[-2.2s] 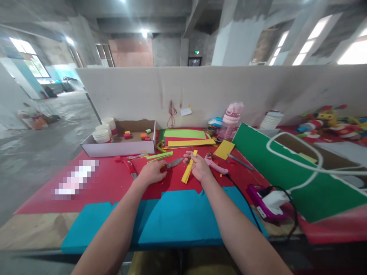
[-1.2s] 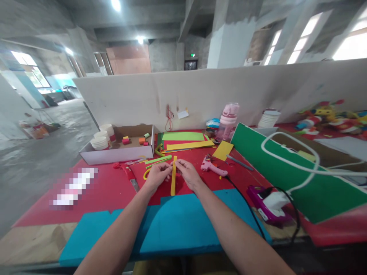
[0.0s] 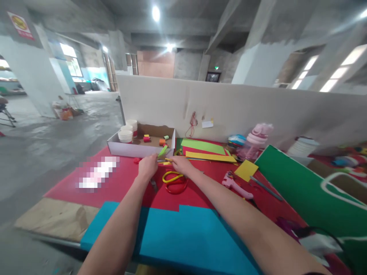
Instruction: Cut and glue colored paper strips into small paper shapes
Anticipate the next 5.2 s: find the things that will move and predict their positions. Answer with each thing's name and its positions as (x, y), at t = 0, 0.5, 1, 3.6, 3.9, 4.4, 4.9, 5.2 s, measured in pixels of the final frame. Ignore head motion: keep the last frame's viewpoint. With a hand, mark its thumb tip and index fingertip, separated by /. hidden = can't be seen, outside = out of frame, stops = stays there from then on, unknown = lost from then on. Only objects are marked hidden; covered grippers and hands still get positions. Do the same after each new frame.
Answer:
yellow paper strip: (174, 160) (178, 156) (182, 150) (202, 183) stops
green paper strip: (162, 153) (165, 151) (167, 156) (183, 167) (183, 166) (187, 166) (192, 162) (192, 165)
yellow-handled scissors: (177, 179) (177, 179) (177, 179) (177, 179) (177, 179) (177, 179) (181, 175) (171, 165)
right hand: (171, 162)/(169, 164) (172, 159)/(171, 157) (174, 155)/(174, 153) (199, 172)/(199, 169) (199, 172)/(199, 169) (200, 172)/(201, 169) (205, 170)/(205, 168) (204, 171)/(203, 168)

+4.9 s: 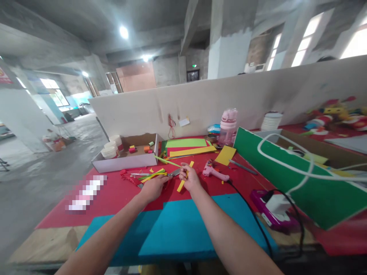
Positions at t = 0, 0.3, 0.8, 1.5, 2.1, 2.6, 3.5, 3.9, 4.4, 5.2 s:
yellow paper strip: (185, 176) (185, 177) (183, 176) (177, 180) (176, 179) (176, 180) (180, 178) (179, 176) (179, 182) (179, 182)
green paper strip: (169, 162) (169, 164) (164, 162) (158, 182) (163, 187) (162, 186) (161, 186) (159, 182) (160, 185) (160, 189)
yellow-handled scissors: (165, 176) (155, 169) (148, 170) stops
pink hot glue gun: (214, 171) (214, 171) (214, 171) (214, 171) (214, 171) (214, 171) (214, 171) (214, 171) (212, 171) (194, 172)
small round red tape measure: (123, 173) (123, 173) (123, 173) (123, 173) (106, 176) (117, 169) (136, 167) stops
left hand: (164, 183)/(172, 177) (154, 176)/(162, 171) (171, 175)/(176, 170) (164, 168)/(165, 164) (116, 175)/(117, 172) (124, 172)/(124, 170) (168, 172)/(167, 176) (163, 169)/(162, 172) (166, 171)/(166, 174) (169, 174)/(168, 178)
right hand: (182, 166)/(183, 164) (181, 167)/(181, 165) (177, 168)/(178, 166) (169, 166)/(169, 170) (168, 169)/(168, 174) (169, 168)/(167, 173) (176, 164)/(170, 170) (171, 165)/(173, 170) (222, 178)/(217, 172) unknown

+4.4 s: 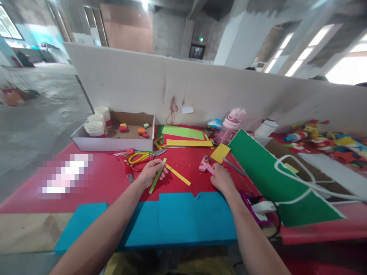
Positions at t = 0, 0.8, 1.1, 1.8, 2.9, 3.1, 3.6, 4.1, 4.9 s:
yellow paper strip: (178, 175) (178, 175) (178, 175) (178, 175) (178, 175) (178, 175) (178, 175) (178, 175) (168, 169)
pink hot glue gun: (208, 167) (193, 166) (186, 166) (185, 166) (185, 167) (186, 166) (189, 166) (210, 164) (211, 171)

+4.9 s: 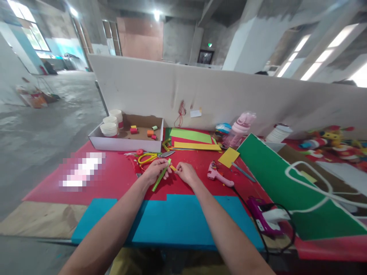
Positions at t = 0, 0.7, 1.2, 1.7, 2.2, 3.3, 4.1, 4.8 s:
yellow paper strip: (175, 170) (179, 166) (185, 166) (188, 172) (184, 170) (183, 171) (183, 172) (173, 145)
green paper strip: (161, 176) (164, 177) (164, 176) (164, 177) (164, 178) (164, 179) (165, 184) (184, 159)
left hand: (171, 163)/(169, 165) (175, 163)/(172, 167) (174, 162)/(170, 164) (174, 163)/(171, 165) (176, 165)/(172, 168) (177, 166)/(173, 168) (176, 168)/(173, 169) (169, 158)/(166, 159)
right hand: (175, 171)/(177, 171) (176, 163)/(177, 167) (182, 158)/(177, 164) (183, 158)/(179, 163) (177, 163)/(178, 166) (175, 165)/(175, 166) (174, 168)/(175, 169) (171, 166)/(169, 162)

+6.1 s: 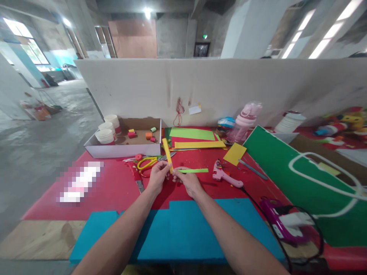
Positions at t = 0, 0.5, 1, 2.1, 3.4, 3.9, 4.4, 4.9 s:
yellow paper strip: (168, 155) (172, 152) (173, 154) (175, 153) (184, 156) (188, 158) (183, 167) (170, 180)
green paper strip: (192, 171) (193, 170) (195, 170) (163, 174) (163, 160) (166, 157) (166, 156) (168, 154)

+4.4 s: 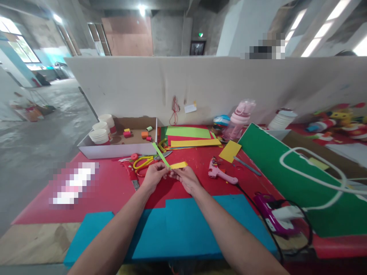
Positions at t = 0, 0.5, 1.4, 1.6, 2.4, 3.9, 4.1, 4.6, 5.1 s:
yellow paper strip: (179, 165) (166, 179) (152, 167) (153, 167) (162, 152) (164, 153) (169, 152) (172, 151) (173, 153)
green paper strip: (161, 155) (164, 153) (172, 152) (175, 154) (185, 160) (160, 180) (161, 177) (157, 171) (158, 170)

